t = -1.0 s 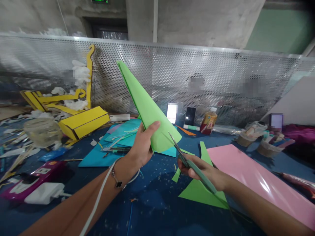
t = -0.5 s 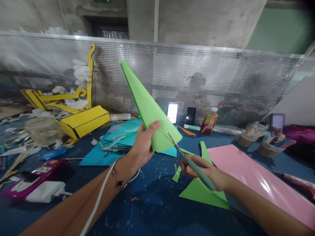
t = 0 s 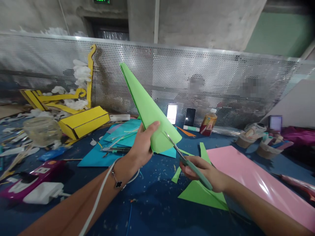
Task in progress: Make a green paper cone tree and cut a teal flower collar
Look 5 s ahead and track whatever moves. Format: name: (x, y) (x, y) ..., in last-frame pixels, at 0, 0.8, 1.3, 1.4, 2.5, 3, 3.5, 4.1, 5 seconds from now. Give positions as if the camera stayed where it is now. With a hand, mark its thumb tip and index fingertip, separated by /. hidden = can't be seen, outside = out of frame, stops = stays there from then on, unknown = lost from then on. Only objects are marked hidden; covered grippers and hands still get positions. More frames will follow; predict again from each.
green paper cone: (151, 115) (144, 117) (150, 121) (149, 121) (148, 120) (148, 124) (149, 122) (149, 122) (145, 120)
left hand: (160, 121)/(156, 117) (155, 118)/(149, 117) (160, 122)/(154, 120) (159, 121)/(154, 120) (160, 122)/(152, 119) (158, 122)/(151, 120) (159, 124)/(152, 119) (159, 123)/(151, 119) (154, 118)/(144, 117)
right hand: (183, 168)/(186, 174) (187, 181)/(179, 171) (189, 179)/(182, 174) (183, 174)/(184, 174) (177, 171)/(183, 172) (186, 177)/(185, 172) (184, 174)/(186, 175) (182, 173)/(187, 175) (183, 182)/(180, 169)

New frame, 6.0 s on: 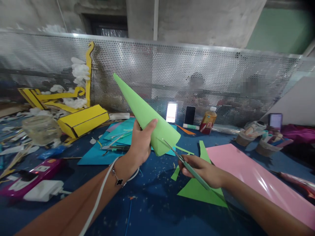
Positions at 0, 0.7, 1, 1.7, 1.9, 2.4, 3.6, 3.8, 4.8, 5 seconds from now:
left hand: (158, 120)/(149, 116) (157, 118)/(149, 116) (156, 118)/(150, 116) (157, 119)/(151, 117) (158, 120)/(152, 118) (158, 119)/(151, 117) (154, 117)/(148, 115) (152, 116)/(146, 115) (156, 119)/(150, 117) (156, 118)/(149, 116)
right hand: (179, 172)/(182, 171) (178, 170)/(183, 173) (178, 170)/(183, 173) (184, 176)/(182, 170) (183, 177)/(181, 170) (179, 170)/(185, 172) (180, 181)/(180, 170) (184, 178)/(182, 170) (180, 170)/(185, 172) (180, 170)/(185, 173)

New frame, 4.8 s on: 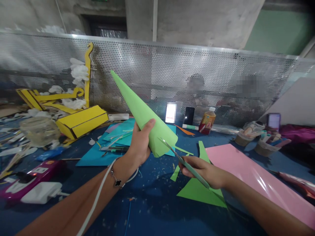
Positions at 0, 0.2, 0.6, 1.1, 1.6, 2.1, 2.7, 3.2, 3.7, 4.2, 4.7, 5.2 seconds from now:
right hand: (179, 170)/(184, 173) (179, 170)/(184, 173) (178, 169)/(184, 171) (178, 176)/(180, 171) (183, 176)/(182, 172) (180, 173)/(184, 172) (178, 171)/(184, 174) (177, 170)/(183, 171) (183, 175)/(180, 168) (182, 171)/(184, 171) (179, 169)/(184, 172) (178, 169)/(184, 172)

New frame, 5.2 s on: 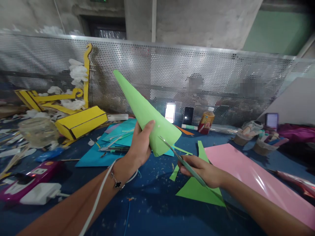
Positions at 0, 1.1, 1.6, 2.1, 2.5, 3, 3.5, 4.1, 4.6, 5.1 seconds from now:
gray-green scissors: (182, 161) (187, 162) (187, 163) (185, 160) (185, 160) (185, 164) (188, 163) (185, 161) (187, 164) (185, 164)
right hand: (177, 168)/(183, 171) (187, 173)/(183, 169) (185, 174)/(183, 169) (180, 168)/(185, 170) (179, 168)/(186, 171) (179, 175)/(183, 166) (185, 172)/(180, 167) (182, 175)/(182, 168) (186, 181)/(177, 166) (178, 171)/(181, 170)

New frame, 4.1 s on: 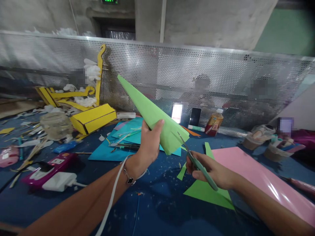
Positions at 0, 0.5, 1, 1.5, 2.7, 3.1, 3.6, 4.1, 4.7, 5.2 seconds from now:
gray-green scissors: (194, 161) (196, 164) (193, 164) (192, 163) (197, 164) (197, 164) (194, 161) (194, 160) (199, 162) (199, 164)
right hand: (191, 174)/(190, 167) (196, 180)/(185, 166) (187, 170)/(189, 170) (186, 170)/(195, 173) (194, 174)/(188, 168) (192, 171)/(190, 168) (189, 166)/(196, 171) (188, 166)/(196, 170) (196, 170)/(192, 167) (191, 168)/(191, 164)

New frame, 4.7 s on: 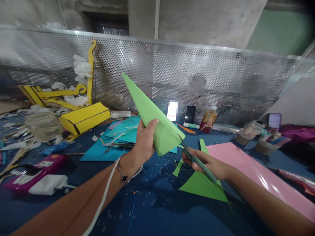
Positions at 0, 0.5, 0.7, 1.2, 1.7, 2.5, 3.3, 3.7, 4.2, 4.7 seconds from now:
green paper cone: (153, 119) (153, 118) (153, 117) (154, 120) (153, 117) (137, 113) (162, 137) (162, 140) (160, 140) (162, 131)
gray-green scissors: (193, 158) (194, 160) (191, 158) (190, 157) (191, 158) (194, 150) (191, 145) stops
left hand: (159, 118)/(152, 114) (160, 118)/(154, 116) (162, 118)/(155, 115) (160, 118)/(154, 115) (162, 118)/(154, 114) (144, 110)/(138, 109) (167, 137)/(160, 130) (166, 134)/(160, 131) (165, 133)/(158, 133) (173, 143)/(162, 129)
right hand: (191, 166)/(187, 163) (185, 164)/(187, 160) (183, 164)/(188, 159) (183, 163)/(188, 160) (184, 163)/(184, 160) (186, 154)/(194, 153) (197, 152)/(197, 152) (195, 147)/(194, 151) (180, 167)/(174, 164) (181, 165)/(176, 166)

